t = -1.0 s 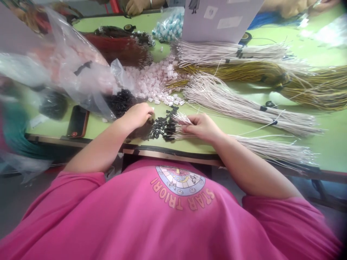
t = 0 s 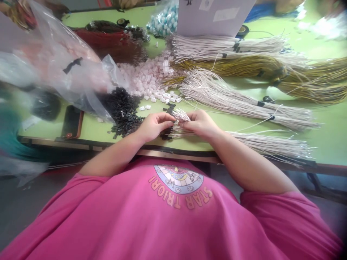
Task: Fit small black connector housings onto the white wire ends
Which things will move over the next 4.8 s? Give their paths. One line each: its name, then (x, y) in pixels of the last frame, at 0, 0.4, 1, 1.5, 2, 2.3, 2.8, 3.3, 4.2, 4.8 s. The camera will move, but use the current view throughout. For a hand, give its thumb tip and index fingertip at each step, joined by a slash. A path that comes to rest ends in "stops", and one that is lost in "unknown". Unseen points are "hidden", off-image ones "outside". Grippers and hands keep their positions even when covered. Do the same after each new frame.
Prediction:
left hand: (174, 124)/(174, 121) (172, 124)/(173, 121) (175, 127)/(177, 125) (140, 116)/(143, 115) (144, 115)/(145, 114) (161, 121)/(163, 120) (170, 123)/(172, 121) (171, 123)/(172, 121) (166, 119)/(166, 118) (170, 122)/(170, 118)

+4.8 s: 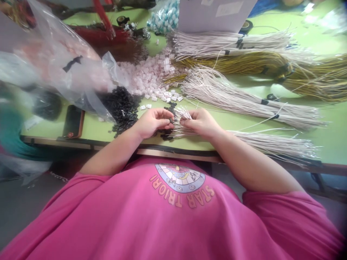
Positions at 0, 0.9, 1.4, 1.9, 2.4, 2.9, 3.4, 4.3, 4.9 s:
left hand: (172, 121)/(171, 117) (172, 120)/(170, 117) (175, 121)/(172, 119) (176, 123)/(174, 122) (131, 110)/(134, 109) (135, 116)/(136, 114) (161, 121)/(162, 120) (173, 127)/(175, 125) (136, 111)/(139, 109)

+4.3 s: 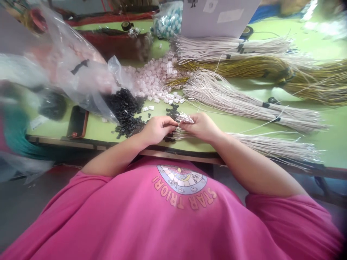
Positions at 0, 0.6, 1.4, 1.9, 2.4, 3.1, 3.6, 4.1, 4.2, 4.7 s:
left hand: (175, 128)/(178, 126) (139, 113)/(142, 111) (176, 124)/(177, 122) (177, 124)/(177, 122) (175, 128)/(177, 125) (138, 132)/(134, 120) (148, 120)/(150, 117) (166, 124)/(167, 119) (173, 126)/(174, 122) (179, 127)/(176, 122)
right hand: (180, 126)/(185, 130) (184, 124)/(181, 123) (186, 125)/(185, 126) (185, 125)/(185, 126) (183, 126)/(185, 127) (182, 128)/(184, 128) (180, 125)/(183, 129) (185, 127)/(185, 128) stops

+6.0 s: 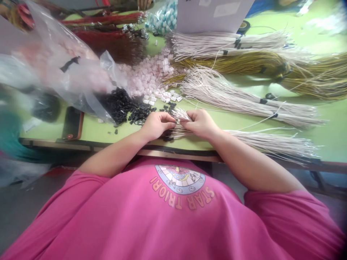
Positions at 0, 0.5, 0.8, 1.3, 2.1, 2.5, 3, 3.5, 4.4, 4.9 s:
left hand: (177, 125)/(175, 122) (177, 126)/(176, 124) (147, 123)/(150, 122) (132, 123)/(133, 123) (171, 125)/(171, 123) (175, 126)/(174, 125) (158, 129)/(160, 125) (123, 133)/(122, 132) (170, 128)/(172, 126) (133, 134)/(134, 133)
right hand: (183, 123)/(189, 126) (181, 124)/(186, 127) (182, 123)/(179, 122) (180, 125)/(182, 127) (180, 124)/(180, 126) (180, 125)/(181, 127) (179, 124)/(179, 123) (178, 124)/(178, 125) (178, 125)/(181, 128) (178, 123)/(177, 122)

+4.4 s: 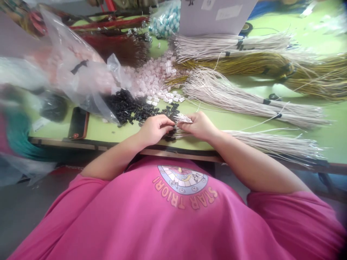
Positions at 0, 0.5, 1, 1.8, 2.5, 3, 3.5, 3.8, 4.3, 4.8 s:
left hand: (172, 128)/(174, 126) (136, 133)/(137, 133) (124, 128)/(124, 127) (176, 119)/(176, 120) (176, 126)/(177, 125) (138, 116)/(140, 113) (144, 116)/(147, 113) (169, 121)/(168, 121) (173, 121)/(172, 122) (172, 123)/(172, 124)
right hand: (180, 125)/(183, 128) (180, 123)/(180, 122) (184, 125)/(183, 125) (184, 122)/(183, 126) (182, 122)/(182, 123) (181, 123)/(182, 126) (182, 125)/(181, 125) (182, 124)/(183, 126) (181, 124)/(182, 127) (180, 122)/(180, 124)

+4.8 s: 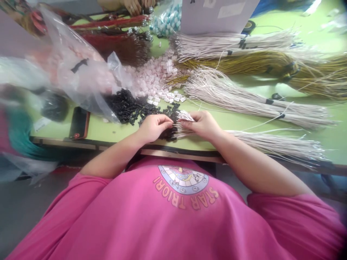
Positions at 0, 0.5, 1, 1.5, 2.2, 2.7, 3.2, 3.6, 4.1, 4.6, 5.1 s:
left hand: (174, 124)/(173, 124) (138, 124)/(139, 120) (148, 124)/(147, 121) (174, 119)/(175, 120) (175, 125)/(175, 123) (138, 122)/(140, 118) (141, 121)/(142, 120) (165, 124)/(166, 120) (174, 125)/(175, 122) (177, 126)/(178, 125) (177, 127)/(178, 125)

